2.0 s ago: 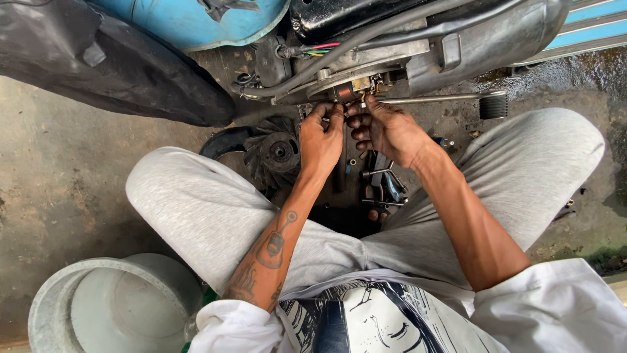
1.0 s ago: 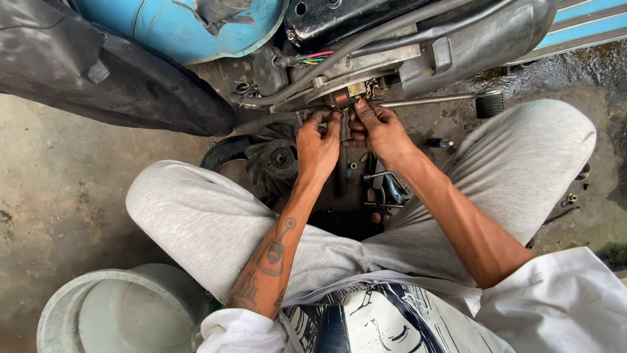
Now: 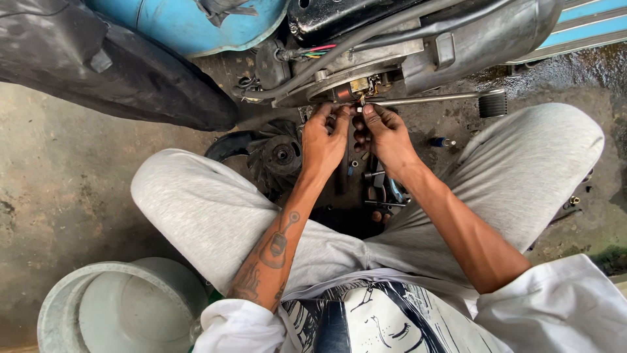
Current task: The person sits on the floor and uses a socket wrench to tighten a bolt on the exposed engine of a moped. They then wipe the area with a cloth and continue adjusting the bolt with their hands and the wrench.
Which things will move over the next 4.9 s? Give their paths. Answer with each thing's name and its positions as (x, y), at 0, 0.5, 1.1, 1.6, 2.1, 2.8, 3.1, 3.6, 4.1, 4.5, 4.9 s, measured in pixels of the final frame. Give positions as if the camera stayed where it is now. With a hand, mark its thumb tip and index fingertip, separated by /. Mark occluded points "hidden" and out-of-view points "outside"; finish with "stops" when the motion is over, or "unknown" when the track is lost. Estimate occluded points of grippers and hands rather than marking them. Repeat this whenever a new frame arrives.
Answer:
left hand: (346, 112)/(349, 111) (356, 112)/(350, 107) (358, 111)/(354, 102) (358, 110)/(354, 103) (359, 110)/(356, 103) (356, 112)/(355, 107) (356, 109)/(355, 104) (359, 111)/(359, 109) (357, 108)/(358, 106) (354, 111)/(359, 107) (345, 120)/(352, 120)
right hand: (365, 106)/(350, 115) (366, 103)/(361, 117) (363, 108)/(365, 116) (364, 106)/(365, 116) (363, 104)/(362, 114) (358, 108)/(358, 115) (360, 108)/(358, 116) (361, 111)/(363, 108) (363, 110)/(365, 107) (362, 113)/(365, 106) (355, 135)/(353, 133)

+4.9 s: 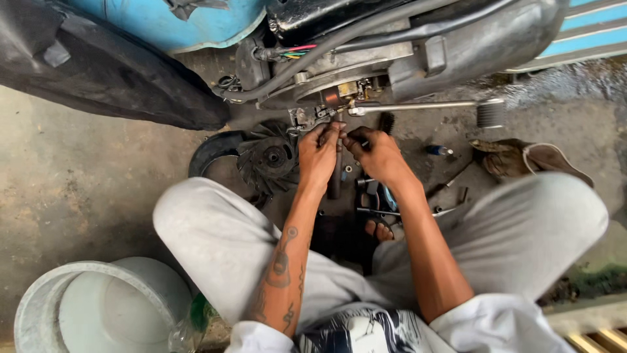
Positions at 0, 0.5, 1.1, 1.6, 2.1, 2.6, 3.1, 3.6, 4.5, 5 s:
L-shaped metal socket wrench: (372, 180) (372, 180) (390, 190) (390, 186) (387, 184) (377, 194) (363, 173) (360, 160) (363, 157) (363, 156)
left hand: (338, 124)/(346, 124) (336, 158)/(339, 153) (355, 200)/(347, 198) (340, 200)/(336, 201) (356, 198)/(355, 197) (349, 177)/(351, 173) (340, 120)/(352, 124) (346, 113)/(350, 119) stops
right hand: (347, 140)/(346, 138) (367, 164)/(359, 163) (369, 195)/(370, 193) (376, 204)/(379, 203) (390, 199)/(392, 178) (378, 188)/(395, 175) (357, 172)/(362, 175) (355, 155)/(362, 147) (357, 151)/(362, 138) (358, 156)/(363, 141)

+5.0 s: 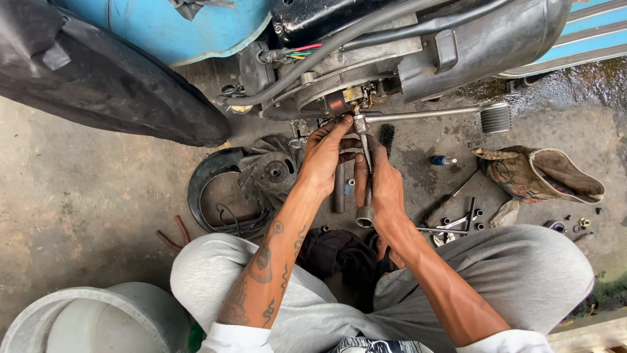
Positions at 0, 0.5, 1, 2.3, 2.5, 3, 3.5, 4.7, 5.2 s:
L-shaped metal socket wrench: (367, 162) (367, 166) (368, 166) (370, 168) (370, 168) (372, 168) (370, 175) (364, 168) (365, 169)
right hand: (363, 162)/(367, 147) (361, 160)/(368, 141) (363, 157)/(367, 135) (364, 156)/(362, 136) (364, 154)/(360, 136) (365, 154)/(360, 136) (364, 163)/(369, 147) (359, 157)/(364, 143) (358, 156)/(360, 145)

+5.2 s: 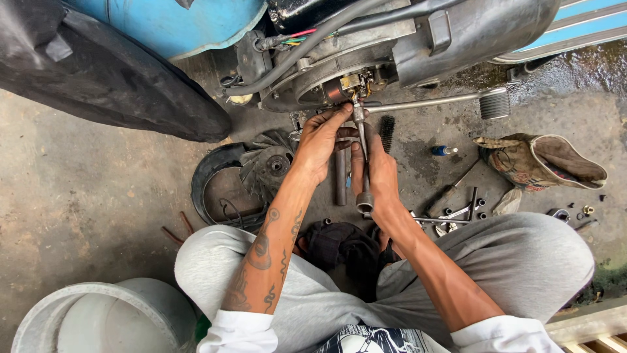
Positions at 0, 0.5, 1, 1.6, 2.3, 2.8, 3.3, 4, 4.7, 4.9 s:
right hand: (358, 146)/(360, 134) (366, 139)/(359, 127) (365, 140)/(357, 123) (359, 145)/(359, 133) (364, 139)/(353, 125) (359, 139)/(351, 124) (360, 141)/(352, 125) (363, 146)/(358, 128) (357, 148)/(365, 129) (357, 147)/(364, 128)

